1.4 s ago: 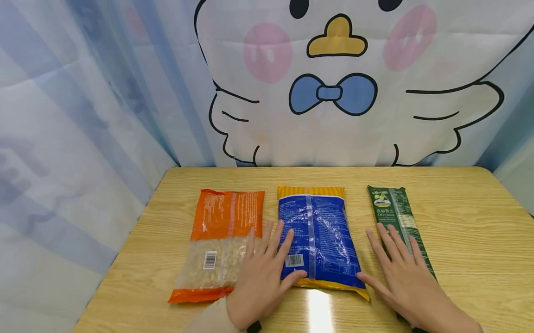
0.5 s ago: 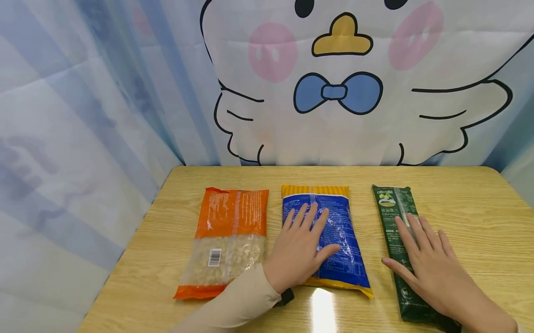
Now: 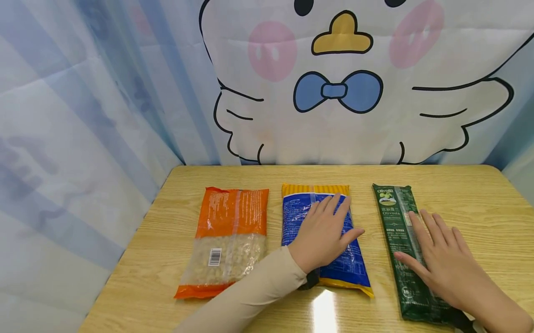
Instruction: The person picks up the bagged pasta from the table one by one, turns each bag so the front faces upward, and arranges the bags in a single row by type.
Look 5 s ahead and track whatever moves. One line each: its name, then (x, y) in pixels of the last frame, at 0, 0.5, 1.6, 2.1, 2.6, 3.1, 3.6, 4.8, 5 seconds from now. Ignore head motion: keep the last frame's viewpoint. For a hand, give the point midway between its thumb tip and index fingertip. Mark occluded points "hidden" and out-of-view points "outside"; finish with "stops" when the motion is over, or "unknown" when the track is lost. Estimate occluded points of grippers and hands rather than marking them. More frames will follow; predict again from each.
green spaghetti bag: (411, 248) (411, 248) (411, 248) (411, 248) (412, 248) (413, 247) (415, 246) (416, 237) (418, 233)
left hand: (357, 211) (376, 200) (389, 195) (389, 200) (389, 210) (390, 208) (396, 204) (405, 194) (400, 193)
right hand: (401, 233) (411, 230) (426, 234) (422, 246) (420, 247) (420, 245) (424, 241) (421, 231) (424, 229)

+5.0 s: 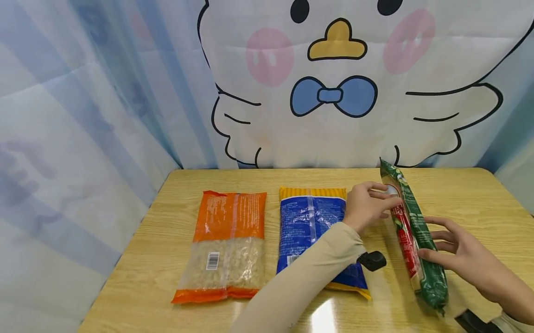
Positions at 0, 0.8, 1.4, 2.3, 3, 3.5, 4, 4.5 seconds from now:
green spaghetti bag: (413, 234) (416, 229) (417, 230) (421, 226) (423, 224) (418, 227) (417, 228) (414, 230)
left hand: (395, 195) (391, 195) (391, 195) (394, 189) (392, 188) (386, 188) stops
right hand: (419, 230) (421, 224) (425, 228) (429, 230) (435, 227) (435, 231) (433, 232) (432, 237)

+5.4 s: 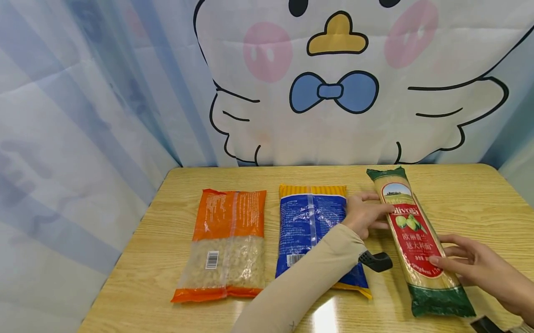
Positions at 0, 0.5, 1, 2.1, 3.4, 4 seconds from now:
left hand: (388, 200) (390, 207) (393, 211) (376, 198) (311, 189) (291, 190)

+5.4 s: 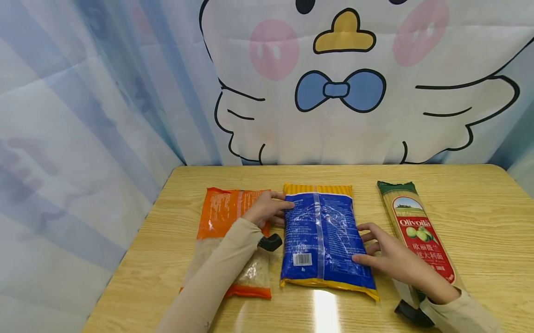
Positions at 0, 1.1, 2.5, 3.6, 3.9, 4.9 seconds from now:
blue and yellow orecchiette bag: (324, 238) (329, 232) (334, 226) (336, 232) (331, 233) (333, 217)
left hand: (292, 200) (298, 186) (331, 173) (341, 180) (328, 180) (298, 197)
right hand: (352, 240) (352, 236) (344, 212) (347, 215) (344, 218) (360, 205)

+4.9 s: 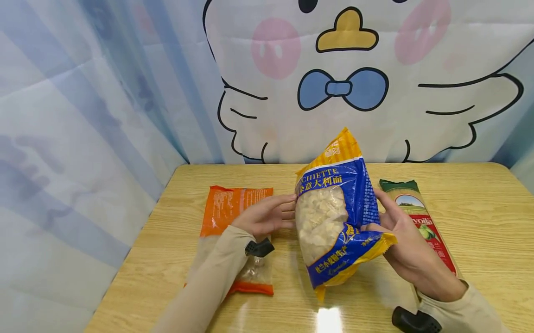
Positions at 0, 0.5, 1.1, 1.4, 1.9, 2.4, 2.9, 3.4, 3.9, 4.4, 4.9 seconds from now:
blue and yellow orecchiette bag: (335, 215) (333, 210) (323, 201) (324, 202) (322, 206) (319, 216) (323, 221) (327, 230) (330, 232) (334, 234) (334, 235)
left hand: (300, 196) (300, 189) (292, 180) (291, 175) (287, 176) (286, 180) (290, 184) (295, 191) (300, 195) (302, 199) (302, 202)
right hand: (361, 203) (369, 200) (359, 210) (355, 212) (354, 216) (351, 224) (354, 229) (356, 238) (359, 240) (361, 244) (364, 237)

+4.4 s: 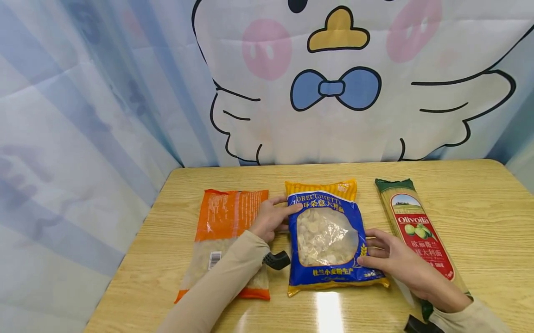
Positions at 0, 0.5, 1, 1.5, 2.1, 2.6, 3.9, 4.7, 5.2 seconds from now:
left hand: (298, 200) (298, 204) (280, 197) (253, 196) (226, 196) (202, 198) (206, 209) (205, 211) (201, 206)
right hand: (358, 245) (360, 238) (354, 226) (331, 222) (300, 227) (280, 233) (259, 250) (259, 245) (256, 239)

